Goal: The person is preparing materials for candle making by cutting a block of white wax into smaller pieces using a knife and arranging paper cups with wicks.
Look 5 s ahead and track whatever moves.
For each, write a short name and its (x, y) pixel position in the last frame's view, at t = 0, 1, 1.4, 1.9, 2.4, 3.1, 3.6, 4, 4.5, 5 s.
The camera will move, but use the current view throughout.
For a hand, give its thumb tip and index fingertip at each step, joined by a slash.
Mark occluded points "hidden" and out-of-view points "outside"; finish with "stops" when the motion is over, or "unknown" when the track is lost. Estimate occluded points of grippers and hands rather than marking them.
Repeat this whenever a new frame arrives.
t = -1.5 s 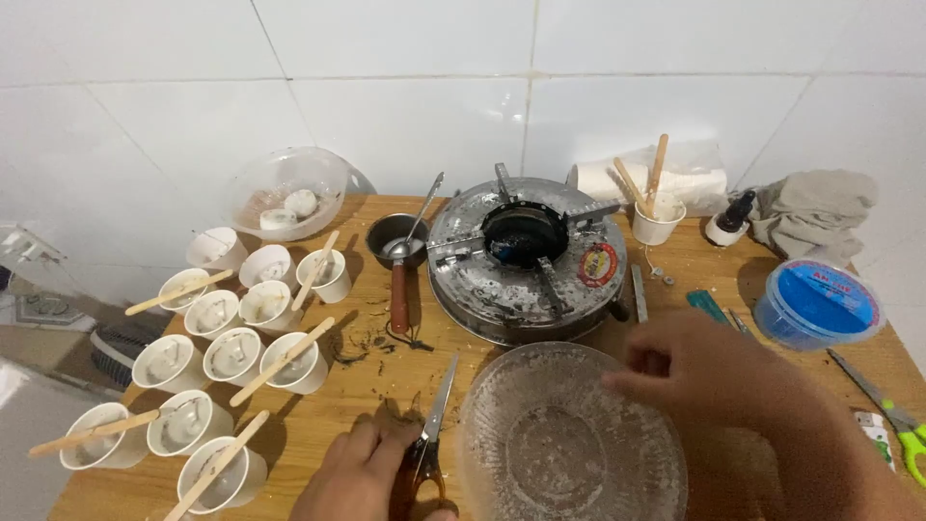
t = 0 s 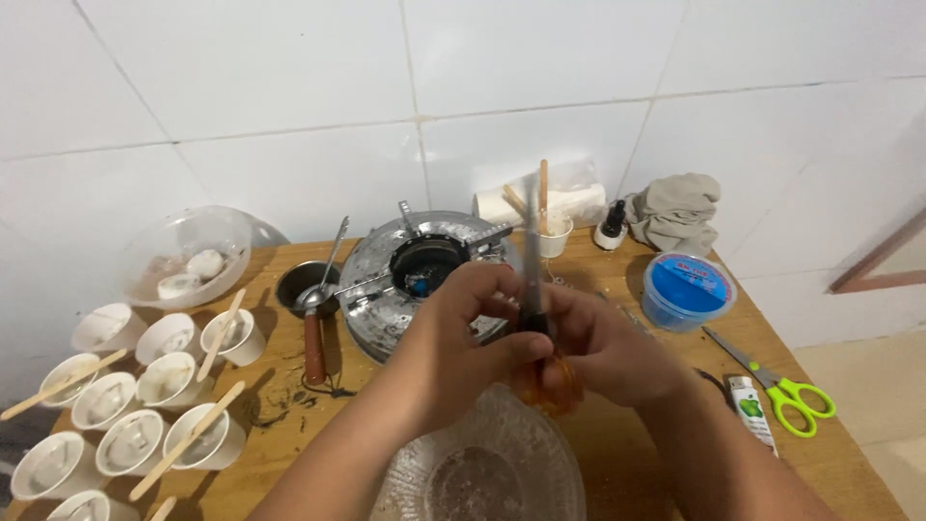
orange-handled scissors: (535, 318) (730, 336) (688, 292) (620, 316) (631, 372) (637, 389) stops
green-handled scissors: (774, 385) (774, 385) (774, 385) (774, 385) (774, 385) (776, 389) (804, 399) (786, 388) (759, 360) (760, 351)
left hand: (544, 338)/(541, 305) (430, 438)/(416, 423) (417, 430)/(441, 394) (431, 427)/(442, 391) (428, 430)/(435, 389) (440, 440)/(437, 395) (429, 441)/(438, 395) (437, 439)/(439, 395) (442, 440)/(441, 400) (432, 441)/(439, 392)
right hand: (546, 373)/(495, 294) (731, 373)/(704, 369) (689, 328)/(664, 321) (609, 360)/(600, 339) (630, 405)/(635, 373) (793, 425)/(800, 395) (821, 424)/(832, 421) (804, 414)/(813, 413) (774, 382)/(777, 372) (706, 336)/(734, 253)

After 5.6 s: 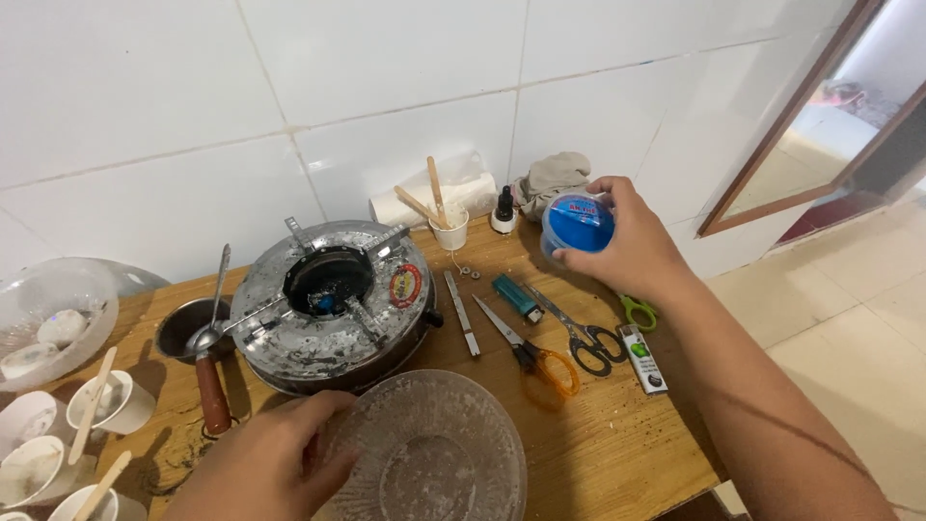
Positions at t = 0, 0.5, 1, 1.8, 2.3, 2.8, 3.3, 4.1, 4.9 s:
blue plastic tub: (577, 230) (545, 248) stops
white lighter with green print: (642, 359) (642, 359) (644, 358) (614, 332) stops
metal utility knife: (462, 314) (462, 314) (462, 314) (462, 314) (462, 314) (458, 321) (485, 248) (478, 232) (469, 225)
clear ribbed plastic bowl: (422, 462) (411, 452) (401, 458) (401, 462) (413, 453) stops
left hand: (357, 458)/(360, 408) (333, 440)/(353, 389) (332, 440)/(354, 384) (339, 434)/(346, 371) (326, 418)/(321, 352) (348, 425)/(338, 366) (355, 421)/(349, 365) (360, 418)/(354, 372) (363, 422)/(360, 376)
right hand: (554, 258)/(589, 190) (553, 259)/(569, 222) (639, 374)/(680, 378) (592, 334)/(633, 340) (482, 299)/(484, 307) (466, 337)/(474, 327) (507, 262)/(498, 270) (489, 276)/(465, 260) (504, 262)/(498, 289)

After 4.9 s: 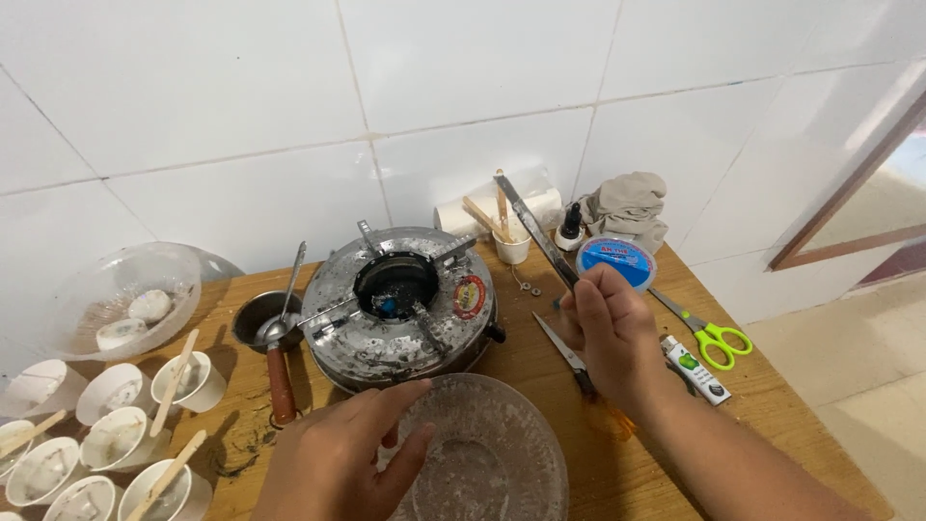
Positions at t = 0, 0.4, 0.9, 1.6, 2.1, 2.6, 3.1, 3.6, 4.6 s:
metal utility knife: (541, 240) (587, 215) (581, 253) (566, 243) (553, 251) (537, 272) (545, 272) (537, 278) (531, 280)
white wax piece with wick: (120, 333) (120, 333) (120, 333) (120, 333) (120, 333) (120, 333) (120, 333) (120, 333) (130, 315)
left hand: (427, 431)/(426, 384) (410, 418)/(409, 378) (396, 433)/(405, 392) (130, 496)/(142, 458) outside outside outside outside (121, 329)/(116, 307)
right hand: (581, 282)/(572, 310) (583, 268)/(582, 276) (583, 282)/(580, 309) (569, 287)/(545, 261) (558, 295)/(536, 273) (547, 308)/(526, 287) (554, 309)/(541, 293) (546, 313)/(535, 301) (544, 307)/(533, 301)

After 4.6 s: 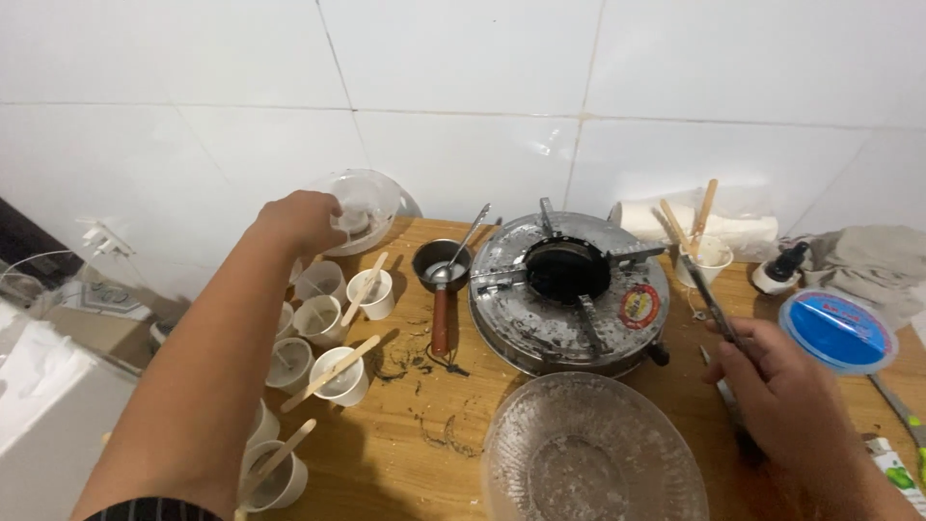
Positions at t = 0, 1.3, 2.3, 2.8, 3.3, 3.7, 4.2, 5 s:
metal utility knife: (715, 311) (783, 291) (732, 335) (733, 405) (725, 361) (666, 409) (647, 419) (743, 385)
white wax piece with wick: (342, 224) (598, 340) (600, 384) (595, 372) (599, 380) (477, 435) (445, 447) (483, 450)
clear ribbed plastic bowl: (590, 466) (590, 466) (590, 466) (590, 466) (590, 466) (595, 486) (607, 499) (654, 491)
left hand: (340, 234)/(337, 215) (567, 325)/(622, 299) (608, 420)/(602, 346) (563, 363)/(611, 348) (608, 408)/(600, 350) (493, 467)/(486, 401) (457, 474)/(454, 415) (483, 477)/(488, 419)
right hand: (728, 346)/(713, 335) (780, 336)/(754, 349) (719, 383)/(703, 342) (734, 440)/(651, 371) (717, 405)/(705, 329) (686, 450)/(639, 398) (667, 447)/(653, 419) (744, 415)/(738, 393)

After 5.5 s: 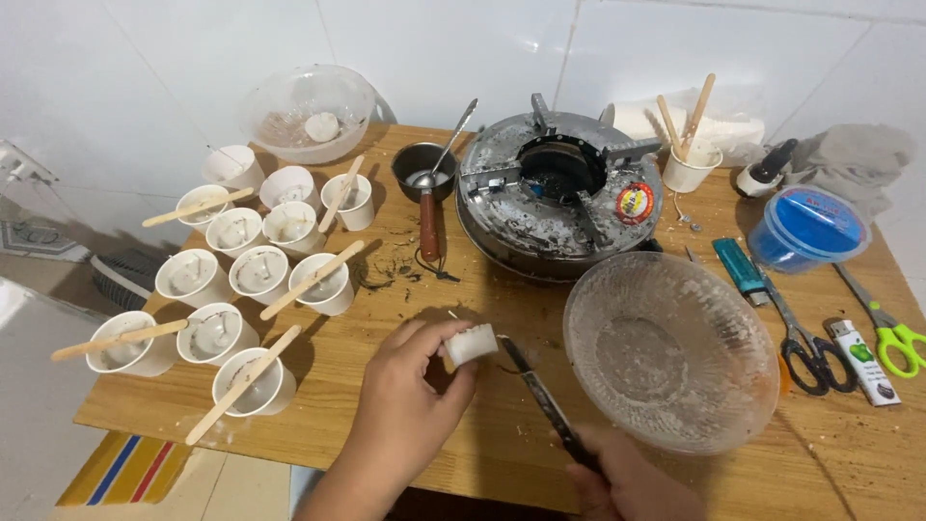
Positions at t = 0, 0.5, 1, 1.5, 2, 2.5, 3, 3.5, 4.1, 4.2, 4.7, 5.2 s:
metal utility knife: (547, 402) (555, 366) (554, 365) (558, 350) (557, 351) (563, 352) (553, 344) (552, 341) (554, 370) (555, 370) (559, 376) (552, 370)
white wax piece with wick: (470, 344) (479, 347) (484, 345) stops
left hand: (471, 364)/(473, 325) (478, 371)/(477, 333) (483, 371)/(475, 342) (489, 372)/(476, 342) stops
right hand: (578, 459)/(565, 431) (573, 419)/(551, 406) (579, 414)/(548, 423) (571, 412)/(537, 382) (577, 411)/(556, 425) (580, 407)/(559, 439) (578, 407)/(546, 400) (579, 403)/(545, 403) (570, 395)/(570, 455) (570, 399)/(574, 457) (573, 408)/(563, 447) (565, 404)/(551, 434)

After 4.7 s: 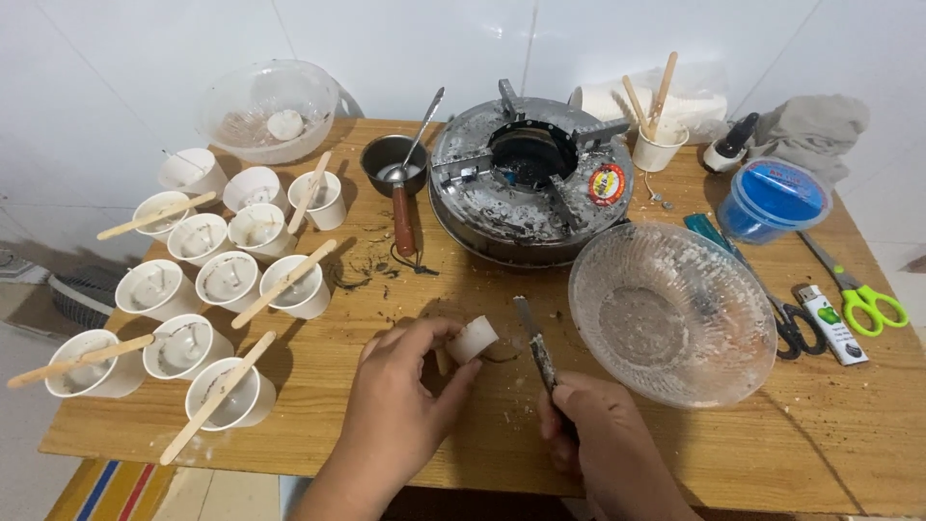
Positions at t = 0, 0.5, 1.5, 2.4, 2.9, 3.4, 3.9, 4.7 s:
metal utility knife: (544, 362) (537, 357) (536, 369) (529, 365) (537, 331) (531, 342) (536, 367) (536, 370)
white wax piece with wick: (472, 339) (474, 339) (460, 333) (433, 316) (470, 340) (474, 354) stops
left hand: (474, 365)/(459, 335) (476, 366)/(459, 336) (463, 358)/(447, 326) (434, 340)/(420, 312) (465, 363)/(455, 334) (490, 377)/(471, 355) (494, 391)/(462, 326) (494, 390)/(470, 324)
right hand: (560, 392)/(553, 432) (552, 389)/(540, 420) (533, 384)/(549, 417) (575, 395)/(542, 374) (558, 403)/(549, 333) (565, 396)/(556, 374) (574, 413)/(596, 431) (575, 418)/(557, 350)

